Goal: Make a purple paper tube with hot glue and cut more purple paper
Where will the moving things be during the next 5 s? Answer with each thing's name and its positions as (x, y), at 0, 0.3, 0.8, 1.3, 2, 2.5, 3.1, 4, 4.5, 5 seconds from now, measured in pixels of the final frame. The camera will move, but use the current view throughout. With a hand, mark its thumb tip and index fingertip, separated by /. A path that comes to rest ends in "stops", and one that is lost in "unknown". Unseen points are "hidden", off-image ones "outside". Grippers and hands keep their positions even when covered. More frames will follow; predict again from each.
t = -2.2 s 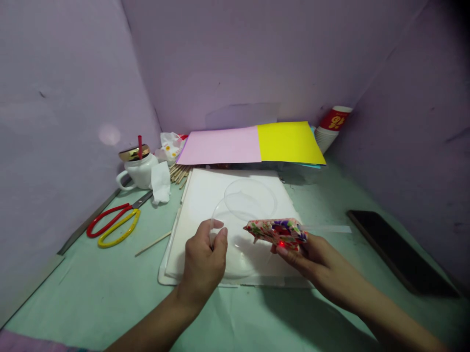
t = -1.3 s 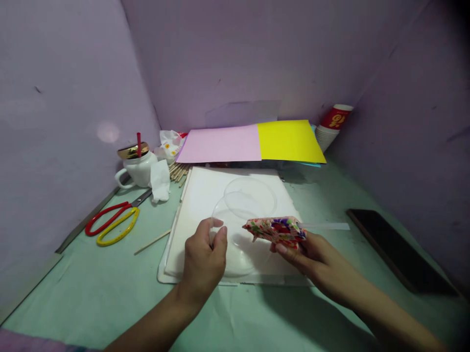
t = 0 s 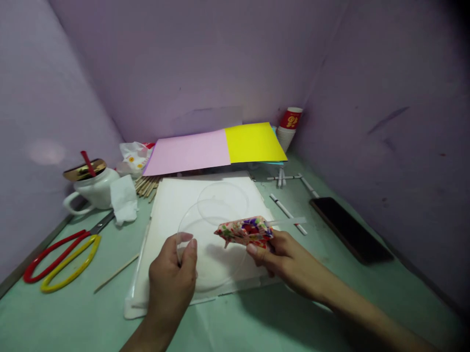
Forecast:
floral patterned hot glue gun: (248, 233) (247, 235) (245, 235) (243, 236) (240, 232) (245, 236) (240, 237) stops
right hand: (244, 246)/(231, 243) (243, 250)/(230, 238) (242, 250)/(228, 237) (239, 250)/(226, 236) (235, 251)/(222, 240) (237, 249)/(222, 237) (236, 249)/(225, 238) (234, 249)/(222, 237) (233, 248)/(223, 240) (235, 252)/(221, 237)

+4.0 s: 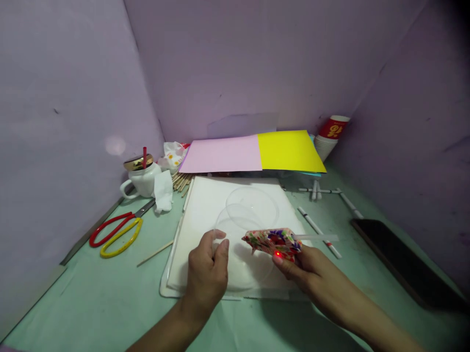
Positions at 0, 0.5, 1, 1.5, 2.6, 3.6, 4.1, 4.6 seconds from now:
floral patterned hot glue gun: (275, 242) (273, 242) (273, 244) (274, 243) (274, 241) (272, 244) (268, 246) (339, 199)
right hand: (269, 253)/(254, 239) (268, 252)/(254, 243) (268, 257)/(252, 239) (272, 253)/(253, 238) (272, 252)/(255, 238) (273, 257)/(252, 242) (270, 257)/(250, 250) (323, 215)/(333, 236)

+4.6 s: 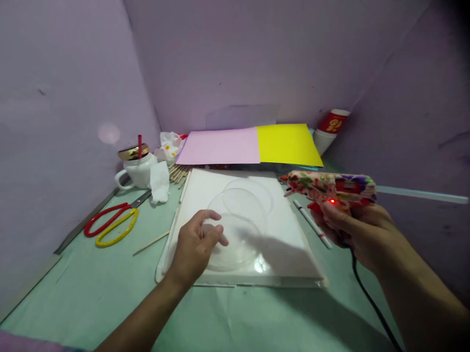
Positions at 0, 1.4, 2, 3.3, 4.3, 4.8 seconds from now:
floral patterned hot glue gun: (334, 191) (291, 207) (278, 225) (273, 227) (270, 226) (269, 225)
right hand: (318, 206)/(325, 227) (288, 218)/(286, 236) (273, 236)/(272, 244) (269, 236)/(256, 227) (267, 237)/(251, 226) (267, 237)/(250, 224)

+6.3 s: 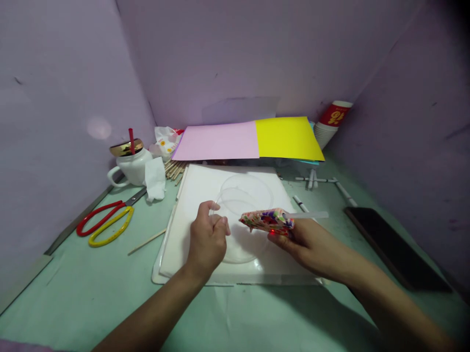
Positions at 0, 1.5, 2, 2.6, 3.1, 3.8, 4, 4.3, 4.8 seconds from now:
floral patterned hot glue gun: (269, 221) (269, 221) (269, 222) (270, 217) (278, 225) (267, 236) (275, 221) (271, 227) (267, 240)
clear round plastic lid: (239, 226) (240, 226) (239, 227) (239, 226) (239, 221) (238, 220) (236, 219) (235, 214) (240, 218)
right hand: (268, 235)/(247, 217) (266, 235)/(250, 227) (268, 234)/(248, 222) (264, 228)/(275, 243) (276, 231)/(282, 250) (275, 241)/(263, 229) (268, 234)/(272, 251) (268, 225)/(275, 243) (271, 246)/(262, 234)

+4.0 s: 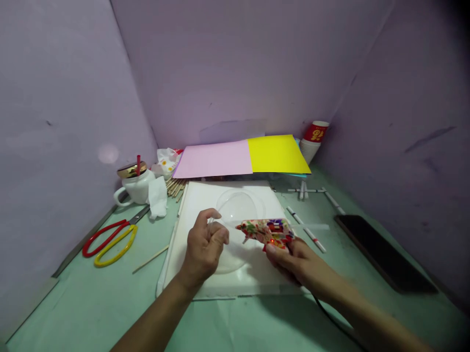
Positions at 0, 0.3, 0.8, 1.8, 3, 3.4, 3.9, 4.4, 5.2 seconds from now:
floral patterned hot glue gun: (269, 233) (265, 238) (263, 251) (266, 243) (279, 259) (277, 246) (273, 241) (266, 258) (270, 244)
clear round plastic lid: (234, 232) (232, 227) (237, 231) (249, 231) (237, 238) (234, 225) (238, 227) (234, 232) (249, 231)
left hand: (225, 228)/(219, 219) (224, 233)/(220, 222) (226, 229)/(219, 221) (231, 262)/(245, 259) (227, 261)/(229, 253) (224, 245)/(233, 245) (226, 248)/(238, 241) (225, 234)/(227, 232) (228, 248)/(246, 237)
right hand: (263, 245)/(268, 262) (263, 236)/(269, 253) (267, 256)/(259, 245) (272, 245)/(282, 276) (268, 272)/(255, 256) (268, 255)/(257, 249) (271, 250)/(270, 277) (272, 260)/(262, 246) (271, 242)/(285, 270)

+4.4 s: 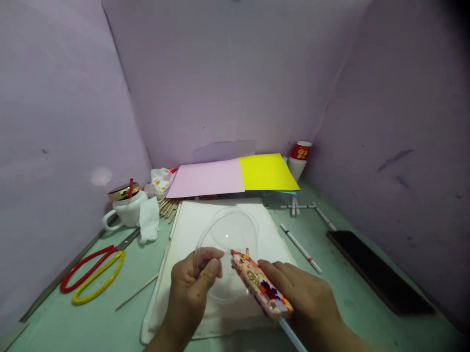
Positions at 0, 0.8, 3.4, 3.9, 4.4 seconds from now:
floral patterned hot glue gun: (261, 285) (264, 268) (298, 225) (296, 208) (298, 207)
clear round plastic lid: (227, 256) (242, 256) hidden hidden (232, 260)
left hand: (218, 259)/(220, 257) (221, 275)/(238, 263) unknown
right hand: (266, 287)/(256, 271) (264, 266)/(280, 298) (293, 224)/(289, 226) (292, 203)/(292, 205) (291, 215)/(292, 210)

